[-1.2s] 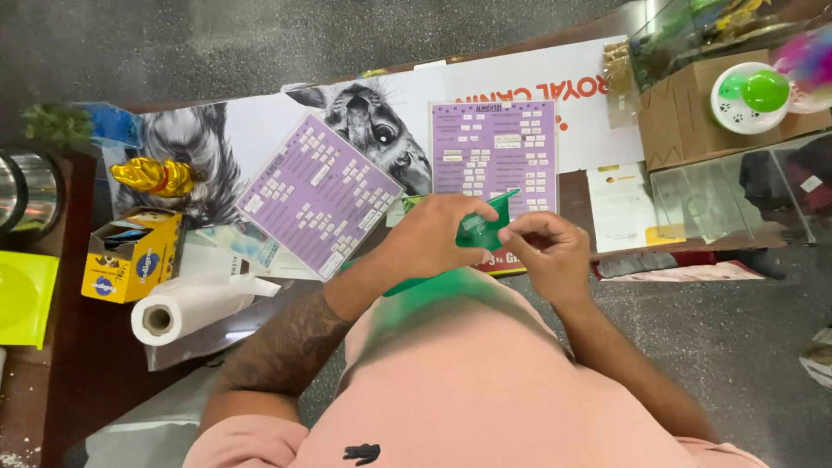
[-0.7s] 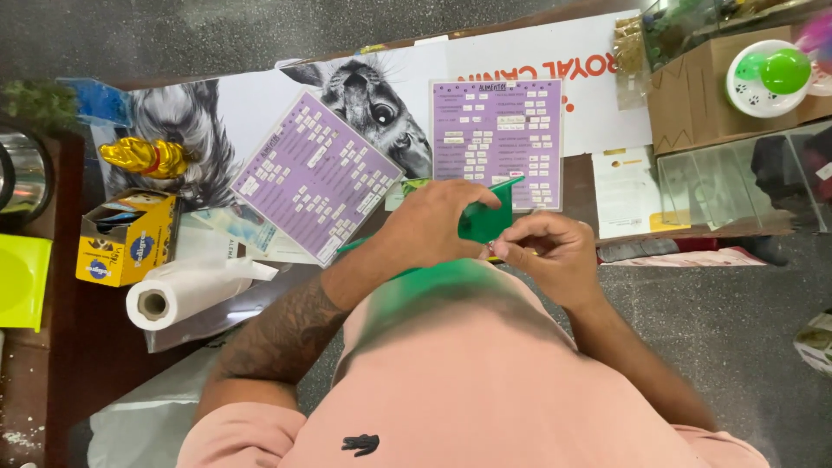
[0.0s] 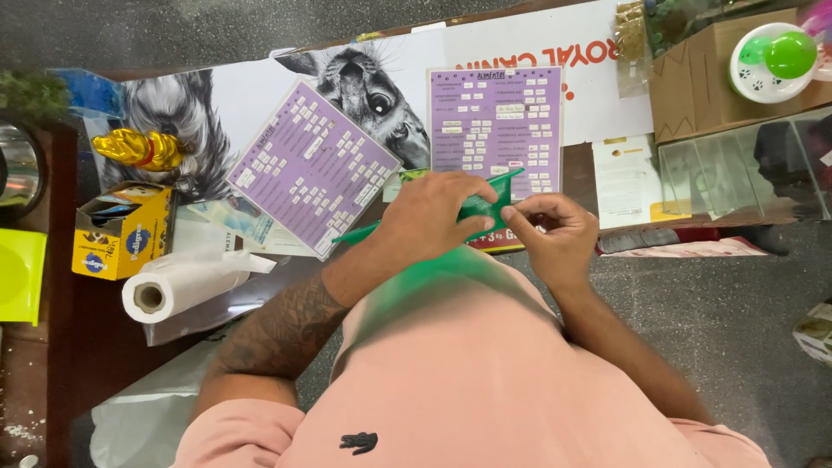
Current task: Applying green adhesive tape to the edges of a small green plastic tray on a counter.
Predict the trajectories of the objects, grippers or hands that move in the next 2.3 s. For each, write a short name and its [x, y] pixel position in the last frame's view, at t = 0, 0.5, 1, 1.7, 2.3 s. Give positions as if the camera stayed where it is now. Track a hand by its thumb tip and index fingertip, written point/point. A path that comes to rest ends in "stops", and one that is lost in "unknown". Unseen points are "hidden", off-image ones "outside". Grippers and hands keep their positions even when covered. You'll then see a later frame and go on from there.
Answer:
small green plastic tray: [473, 213] [474, 214] [475, 221] [477, 223] [468, 230]
left hand: [488, 222]/[493, 200] [481, 212]/[485, 204] [478, 214]/[478, 208] [477, 219]/[477, 212] [487, 232]/[469, 223]
right hand: [503, 208]/[517, 208] [502, 205]/[516, 206] [504, 209]/[518, 208] [509, 199]/[514, 198] [507, 213]/[516, 189]

